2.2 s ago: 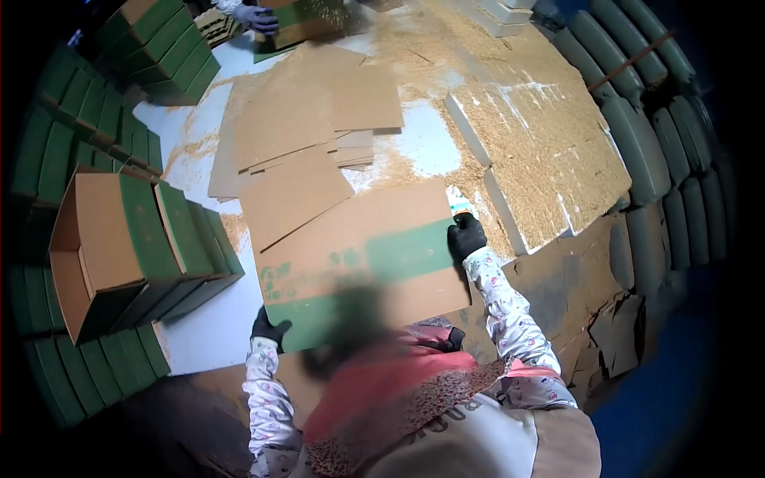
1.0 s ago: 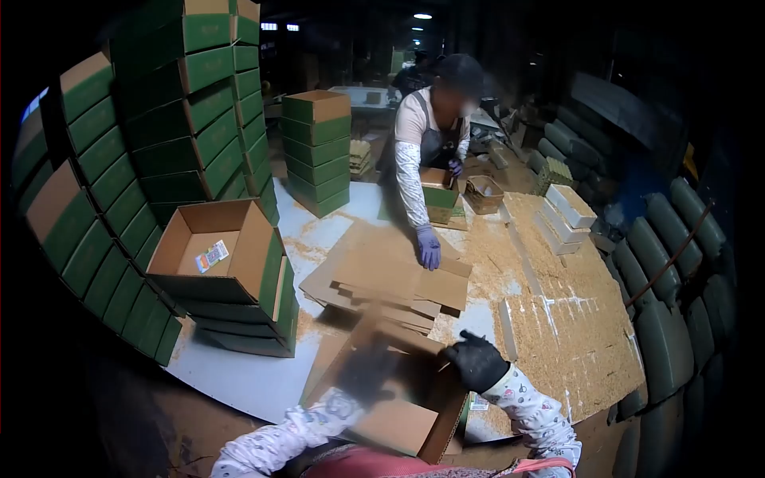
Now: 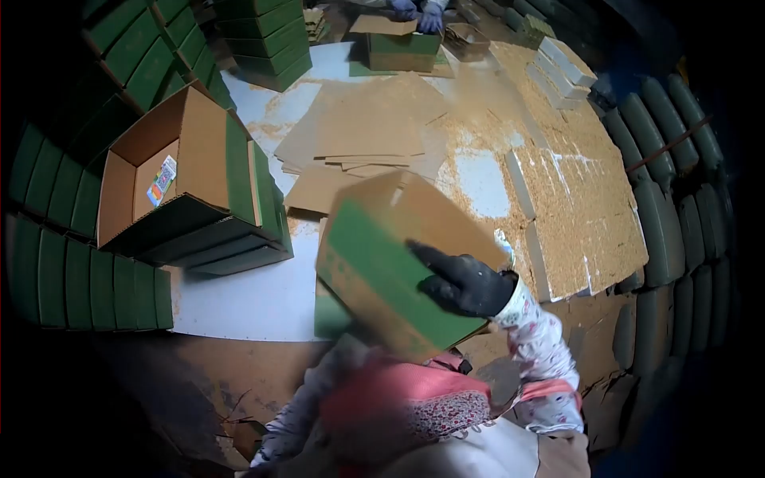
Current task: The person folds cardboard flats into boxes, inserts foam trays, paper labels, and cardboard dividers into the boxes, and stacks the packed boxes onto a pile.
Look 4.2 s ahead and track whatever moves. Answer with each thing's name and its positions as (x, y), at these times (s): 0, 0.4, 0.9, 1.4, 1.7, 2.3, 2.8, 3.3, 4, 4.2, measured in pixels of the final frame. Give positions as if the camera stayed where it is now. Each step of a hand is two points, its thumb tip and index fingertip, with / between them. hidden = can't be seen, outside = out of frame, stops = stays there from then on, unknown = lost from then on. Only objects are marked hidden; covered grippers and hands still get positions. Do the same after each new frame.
green and brown cardboard box: (406, 263) (393, 281) (410, 266) (419, 268) (432, 267) (437, 277) (435, 267) stops
white foam tray of wood shavings: (557, 257) (557, 257) (555, 260) (554, 245) (514, 176) (446, 267) (427, 274) (417, 277) hidden hidden
brown cardboard divider sheet: (320, 191) (320, 191) (320, 191) (320, 191) (320, 191) (320, 191) (320, 191) (341, 144) (440, 259) (448, 260)
left hand: (363, 325)/(362, 304) (325, 266)/(329, 247) (347, 245)/(339, 215) (370, 253)/(368, 223) (382, 235)/(373, 212) (367, 230)/(363, 205) (309, 222)/(294, 214) (313, 153)/(302, 151) (468, 311)/(467, 303) (428, 306)/(423, 288)
right hand: (432, 285)/(421, 240) (443, 322)/(443, 321) (558, 284)/(554, 288) (574, 285)/(563, 277) (563, 245)/(560, 226) (503, 310)/(511, 251) (467, 290)/(472, 288) (502, 265)/(513, 259) (495, 255)/(505, 255) (495, 255)/(504, 253)

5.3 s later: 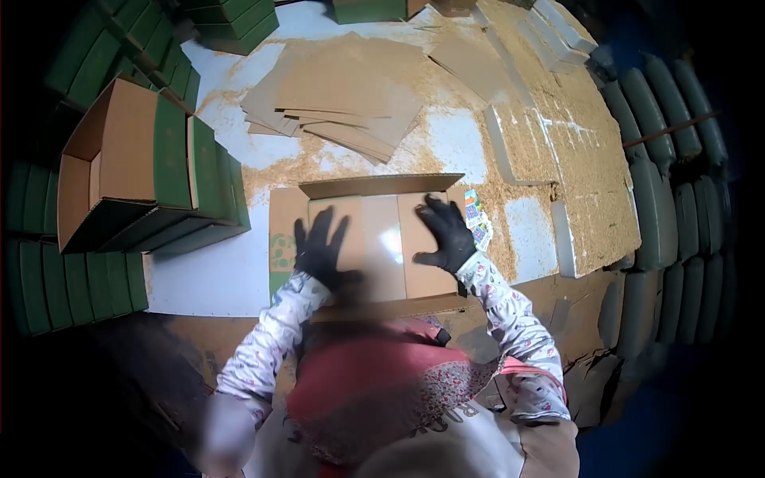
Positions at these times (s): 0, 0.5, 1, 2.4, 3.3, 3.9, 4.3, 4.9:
green and brown cardboard box: (382, 245) (322, 169) (92, 158) (94, 144) stops
green and brown cardboard box: (353, 251) (353, 251) (353, 251) (354, 280) (333, 235) (380, 232) (380, 224) (382, 221)
brown cardboard divider sheet: (382, 245) (320, 155) (66, 168) hidden (60, 156) stops
colorful paper label: (392, 244) (343, 164) (79, 156) hidden (65, 154) stops
left hand: (348, 274)/(337, 226) (138, 280)/(132, 252) (105, 228)/(106, 215) (343, 318)/(326, 292) (326, 257)/(315, 178) (308, 286)/(317, 262) (318, 213)/(323, 189) (328, 213)/(324, 195)
right hand: (427, 246)/(434, 208) (406, 175)/(381, 172) (130, 79)/(135, 66) (349, 264)/(345, 213) (397, 158)/(405, 135) (371, 291)/(347, 270) (511, 179)/(521, 175) (526, 162)/(533, 180)

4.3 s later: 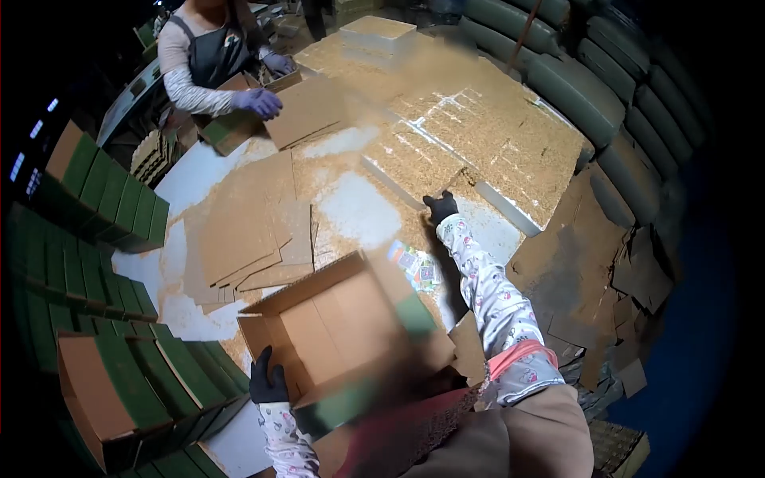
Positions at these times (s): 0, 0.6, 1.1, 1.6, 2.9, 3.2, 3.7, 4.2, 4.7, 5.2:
green and brown cardboard box: (329, 341) (330, 335) (322, 326) (335, 372) (336, 337) stops
white foam tray of wood shavings: (412, 164) (410, 158) (345, 169) (313, 341) (338, 331) (338, 331) (338, 331) (338, 331) hidden hidden
brown cardboard divider sheet: (239, 239) (239, 239) (239, 239) (239, 239) (239, 239) (242, 243) (237, 248) (295, 296) (341, 325) (335, 337)
colorful paper label: hidden hidden hidden hidden (403, 254) (403, 254) (404, 250) (398, 252) (400, 252) (339, 280)
left hand: (276, 368)/(267, 350) (282, 365)/(271, 353) (286, 355)/(272, 341) (272, 354)/(254, 327) (271, 268)/(255, 245) (269, 271)/(263, 268) (262, 268)/(263, 261) (329, 349)/(317, 345) (398, 350)/(400, 342) (336, 388)/(330, 384)
right hand: (420, 204)/(427, 192) (423, 176)/(444, 181) (399, 193)/(393, 174) (391, 365)/(363, 296) (424, 272)/(421, 256) (418, 267)/(419, 256) (411, 264)/(411, 262) (397, 262)/(404, 251) (399, 261)/(406, 246) (362, 285)/(362, 285)

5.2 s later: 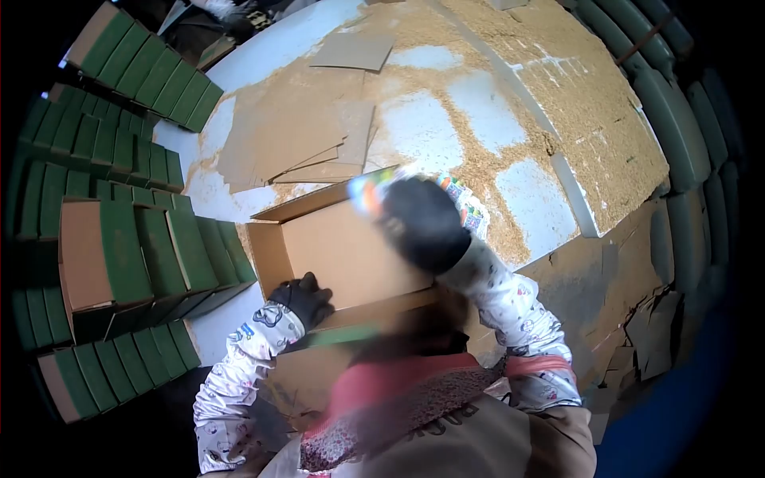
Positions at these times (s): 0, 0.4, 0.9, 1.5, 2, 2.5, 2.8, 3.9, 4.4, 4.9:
green and brown cardboard box: (347, 257) (352, 254) (279, 210) (76, 266) (79, 255) stops
green and brown cardboard box: (334, 286) (334, 286) (334, 286) (334, 286) (342, 278) (286, 284) (283, 294) (282, 271) (339, 258) (336, 252)
brown cardboard divider sheet: (349, 253) (349, 253) (243, 209) (49, 290) (51, 283) (51, 283) (51, 283) hidden hidden hidden
colorful paper label: (373, 194) (349, 240) (273, 211) (51, 271) (55, 288) (55, 288) (55, 288) hidden hidden hidden
left hand: (329, 311)/(324, 303) (318, 295)/(311, 250) (165, 347)/(165, 310) (91, 322)/(91, 313) (265, 304)/(257, 298) (266, 318)/(231, 292) (299, 366)/(287, 339) (230, 283)/(213, 259) (269, 275)/(273, 250) (267, 262)/(268, 249)
right hand: (397, 208)/(397, 208) (391, 260)/(376, 206) (320, 207)/(313, 198) (57, 240)/(51, 228) (401, 204)/(412, 187) (396, 296)/(376, 277) (317, 321)/(289, 267) (341, 295)/(341, 264) (420, 278)/(417, 257) (595, 224)/(604, 228)

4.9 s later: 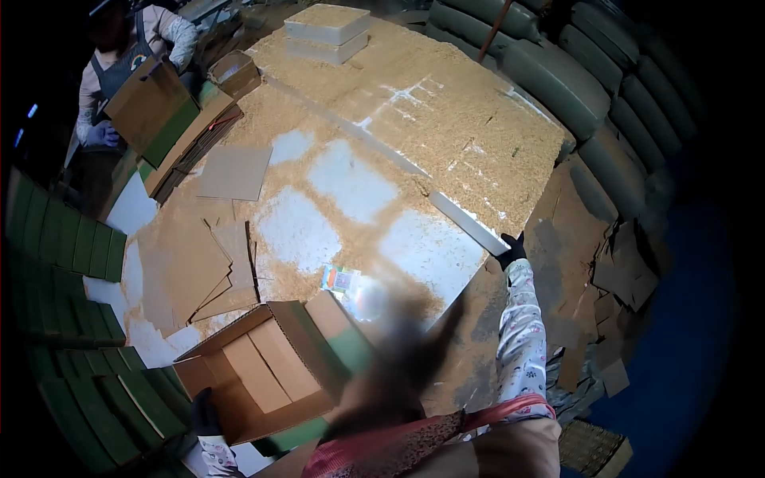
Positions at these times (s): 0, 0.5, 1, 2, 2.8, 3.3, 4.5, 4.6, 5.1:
green and brown cardboard box: (261, 376) (264, 383) (279, 410) (269, 371) (269, 371) (269, 371) hidden hidden hidden
white foam tray of wood shavings: (484, 206) (316, 265) (245, 379) (276, 362) (276, 362) hidden hidden hidden hidden
brown cardboard divider sheet: (189, 272) (189, 272) (189, 272) (196, 273) (172, 323) (259, 369) hidden hidden hidden
colorful paper label: (341, 281) (341, 281) (341, 281) (341, 281) (337, 267) (274, 365) hidden hidden hidden
left hand: (208, 404)/(206, 391) (207, 389)/(199, 373) (205, 388)/(194, 368) (224, 280)/(199, 257) (153, 365)/(149, 368) (315, 410)/(312, 393) unknown
right hand: (502, 235)/(515, 230) (405, 348)/(407, 288) (306, 425)/(288, 351) (372, 297)/(374, 282) (344, 274)/(348, 272) (292, 369)/(287, 363) unknown

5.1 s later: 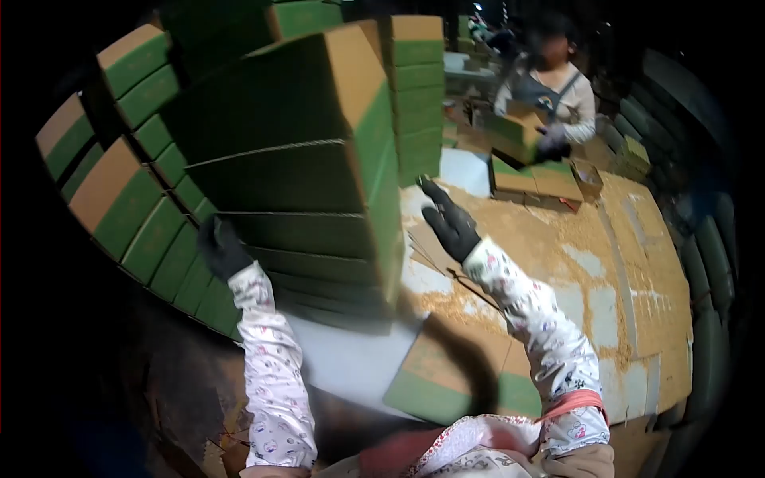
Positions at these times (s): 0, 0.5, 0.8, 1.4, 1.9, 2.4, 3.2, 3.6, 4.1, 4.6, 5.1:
green and brown cardboard box: (469, 376) (478, 380) (500, 373) (515, 355) (510, 359) (487, 346) (509, 344) (514, 338) (517, 374) (528, 356) (538, 349)
white foam tray of wood shavings: (645, 323) (645, 323) (645, 323) (645, 323) (645, 323) (645, 323) (639, 329) (636, 325) (553, 324) (528, 355) (538, 347)
left hand: (232, 227)/(227, 220) (419, 354)/(406, 347) (499, 372)/(494, 344) (481, 413)/(493, 371) (486, 357)/(492, 318) (431, 381)/(436, 363) (463, 325)/(460, 320) (468, 321)/(467, 316) (498, 300)/(503, 299) (491, 299)/(489, 281) (504, 285)/(502, 264)
right hand: (431, 210)/(430, 185) (548, 382)/(555, 376) (560, 394)/(542, 388) (571, 333)/(572, 315) (513, 330)/(518, 313) (501, 392)/(502, 376) (638, 349)/(634, 355) (643, 349)/(645, 350) (595, 361)/(598, 330) (561, 386)/(572, 366) (605, 369)/(607, 362)

